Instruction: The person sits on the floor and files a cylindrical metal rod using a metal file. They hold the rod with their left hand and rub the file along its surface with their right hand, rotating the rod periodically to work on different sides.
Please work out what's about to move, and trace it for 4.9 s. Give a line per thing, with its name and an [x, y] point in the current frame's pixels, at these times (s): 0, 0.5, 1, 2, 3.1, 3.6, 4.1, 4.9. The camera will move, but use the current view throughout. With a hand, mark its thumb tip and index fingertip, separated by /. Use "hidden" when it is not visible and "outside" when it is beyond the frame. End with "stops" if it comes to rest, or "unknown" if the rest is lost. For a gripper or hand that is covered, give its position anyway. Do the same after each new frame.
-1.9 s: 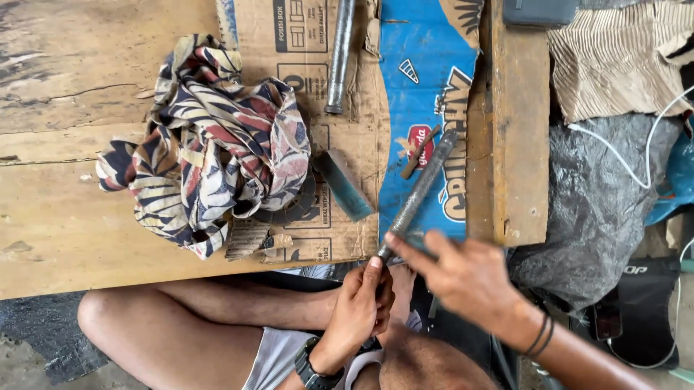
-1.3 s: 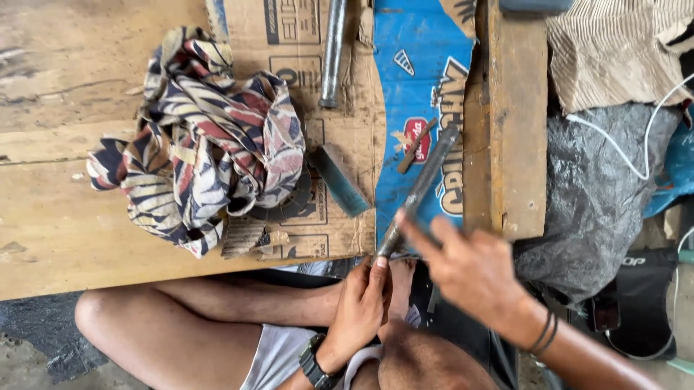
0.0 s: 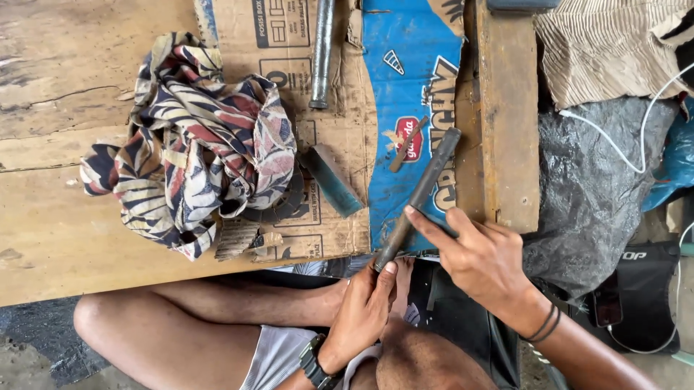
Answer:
dark cylindrical metal rod: [414, 206] [414, 202] [419, 211] stops
small dark flat file: [440, 225] [439, 224] [467, 227] [422, 260] [442, 228] [435, 245] [427, 250] [455, 229]
left hand: [391, 262]/[391, 287] [380, 252]/[386, 288] [384, 254]/[397, 279] [388, 255]/[390, 283] [390, 255]/[394, 280] [394, 256]/[396, 279] stops
right hand: [436, 230]/[403, 217] [440, 230]/[406, 216] [458, 234]/[456, 206] [424, 261]/[399, 238] [437, 226]/[408, 217] [441, 243]/[407, 230] [426, 241]/[408, 229] [436, 228]/[422, 217]

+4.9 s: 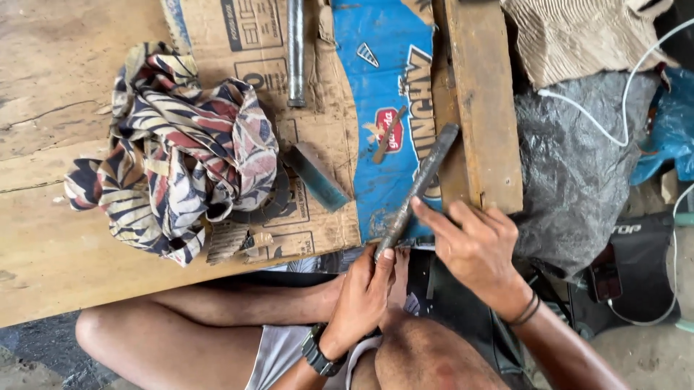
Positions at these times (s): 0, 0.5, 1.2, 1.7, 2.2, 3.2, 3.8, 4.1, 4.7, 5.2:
small dark flat file: [442, 217] [425, 236] [424, 241] [436, 222] [422, 229] [428, 217] [419, 228] [424, 213] [414, 229] [420, 208]
left hand: [388, 250]/[391, 268] [394, 253]/[395, 260] [395, 251]/[400, 256] [389, 248]/[396, 264] [391, 250]/[396, 256] [379, 239]/[381, 273] [371, 235]/[380, 268] [368, 234]/[376, 267] [366, 233]/[373, 266] [366, 239]/[364, 275]
right hand: [424, 217]/[409, 207] [422, 233]/[395, 224] [429, 228]/[400, 222] [435, 219]/[404, 215] [422, 233]/[394, 223] [429, 218]/[396, 209] [422, 214]/[395, 208] [423, 210]/[394, 205] [411, 214]/[388, 209] [430, 206]/[390, 195]

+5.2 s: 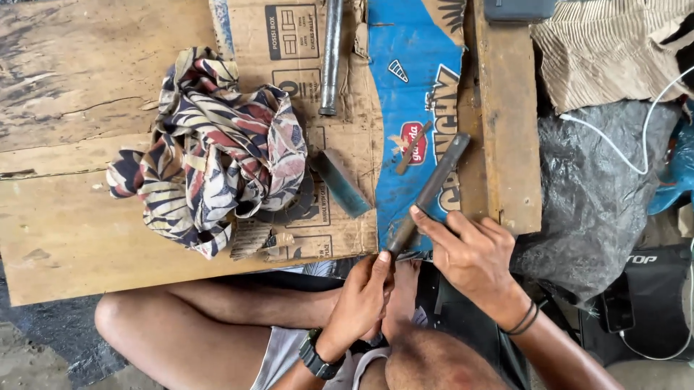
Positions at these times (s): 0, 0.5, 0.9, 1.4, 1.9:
dark cylindrical metal rod: [418, 211] [411, 212] [412, 207] [405, 208] [401, 217]
small dark flat file: [440, 222] [425, 237] [426, 245] [429, 230] [453, 208]
right hand: [449, 221]/[411, 208] [417, 234]/[396, 224] [418, 235]/[402, 226] [428, 228]/[397, 217] [441, 207]/[440, 182]

